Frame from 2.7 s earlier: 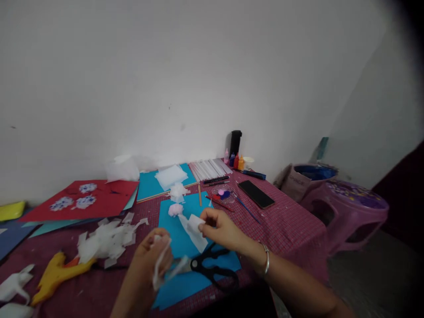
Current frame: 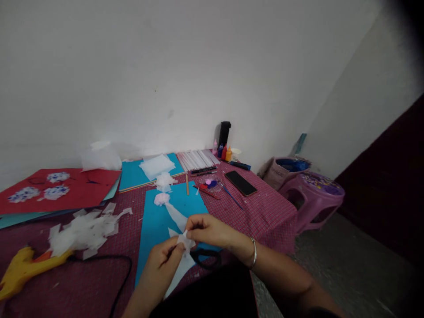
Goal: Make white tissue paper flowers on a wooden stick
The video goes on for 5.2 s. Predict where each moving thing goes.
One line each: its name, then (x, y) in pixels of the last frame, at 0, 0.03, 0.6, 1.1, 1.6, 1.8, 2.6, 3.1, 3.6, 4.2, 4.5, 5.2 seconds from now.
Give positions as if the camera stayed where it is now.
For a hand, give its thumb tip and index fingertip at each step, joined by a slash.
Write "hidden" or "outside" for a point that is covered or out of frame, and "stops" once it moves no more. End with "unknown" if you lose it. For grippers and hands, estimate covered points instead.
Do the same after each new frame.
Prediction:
white tissue strip: (182, 259) (182, 259) (173, 249) (181, 239) (162, 266) (168, 268) (181, 274) (183, 275) (185, 274) (191, 274) stops
left hand: (186, 243)/(188, 253) (185, 243)/(188, 252) (169, 251)/(168, 256) unknown
right hand: (186, 237)/(189, 236) (186, 236)/(189, 235) (196, 220)/(197, 219) (210, 203)/(210, 205) (181, 231)/(188, 229) (178, 239)/(183, 242) (193, 251)/(193, 248) (193, 252)/(192, 248) (196, 254)/(193, 251) (198, 254)/(196, 253) (198, 252)/(196, 252) (201, 252)/(198, 256)

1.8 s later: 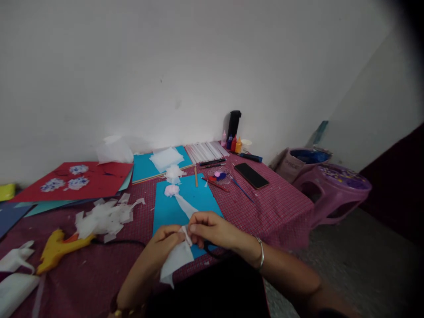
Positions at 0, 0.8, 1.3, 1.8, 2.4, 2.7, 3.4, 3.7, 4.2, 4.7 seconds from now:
white tissue strip: (178, 256) (191, 263) (193, 263) (195, 263) (201, 263) (200, 263) (201, 263) (203, 265) (205, 262) (207, 263)
left hand: (187, 236)/(188, 243) (203, 242)/(204, 250) (203, 240)/(202, 250) (200, 243)/(194, 252) (204, 244)/(200, 258) (202, 244)/(203, 252) (204, 243)/(204, 257) (206, 247)/(207, 259) (207, 244)/(206, 256) (211, 250)/(214, 254)
right hand: (187, 230)/(192, 233) (203, 242)/(202, 238) (202, 243)/(201, 239) (205, 244)/(202, 241) (208, 245)/(205, 243) (207, 243)/(205, 242) (210, 243)/(208, 246) (212, 244)/(208, 247) (212, 245)/(209, 246) (212, 243)/(212, 246)

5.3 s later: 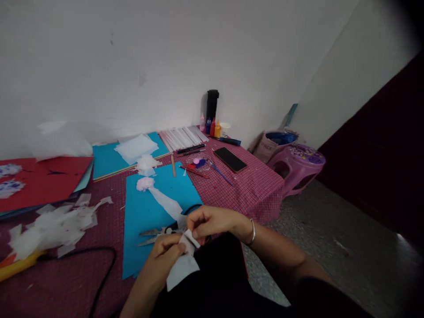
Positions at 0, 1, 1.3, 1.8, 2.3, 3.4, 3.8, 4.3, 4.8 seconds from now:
left hand: (185, 246)/(186, 256) (193, 242)/(191, 254) (195, 240)/(191, 254) (193, 243)/(190, 256) (189, 244)/(190, 256) (194, 244)/(193, 254) (189, 247)/(189, 259) (190, 245)/(190, 256) (191, 249)/(191, 256)

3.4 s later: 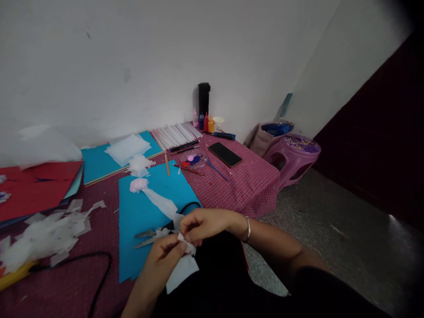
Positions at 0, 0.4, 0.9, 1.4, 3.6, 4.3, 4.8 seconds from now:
white tissue strip: (184, 265) (186, 264) (186, 264) (186, 264) (182, 211) (137, 201) (131, 202)
right hand: (184, 241)/(186, 242) (185, 243)/(188, 243) (185, 244)/(188, 243) (185, 243)/(187, 243) (189, 205)/(189, 202) (146, 187)/(144, 183) (134, 184)/(138, 184)

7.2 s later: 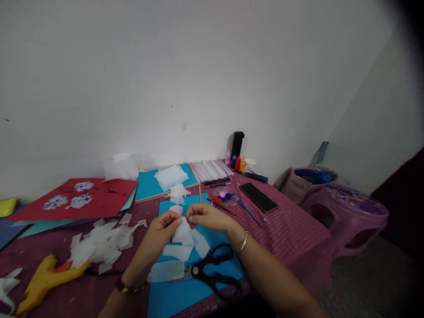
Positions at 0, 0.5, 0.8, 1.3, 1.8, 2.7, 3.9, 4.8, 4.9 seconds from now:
left hand: (182, 218)/(180, 224) (186, 223)/(182, 227) (184, 221)/(180, 216) (177, 224)/(177, 227) (156, 245)/(166, 239) (179, 224)/(175, 225) (183, 219)/(178, 229) stops
right hand: (189, 221)/(188, 221) (186, 227)/(187, 224) (187, 225)/(189, 222) (189, 226)/(187, 224) (187, 228)/(184, 227) (180, 226)/(185, 225) (188, 221)/(183, 221) (185, 223)/(181, 225) (185, 224)/(181, 225)

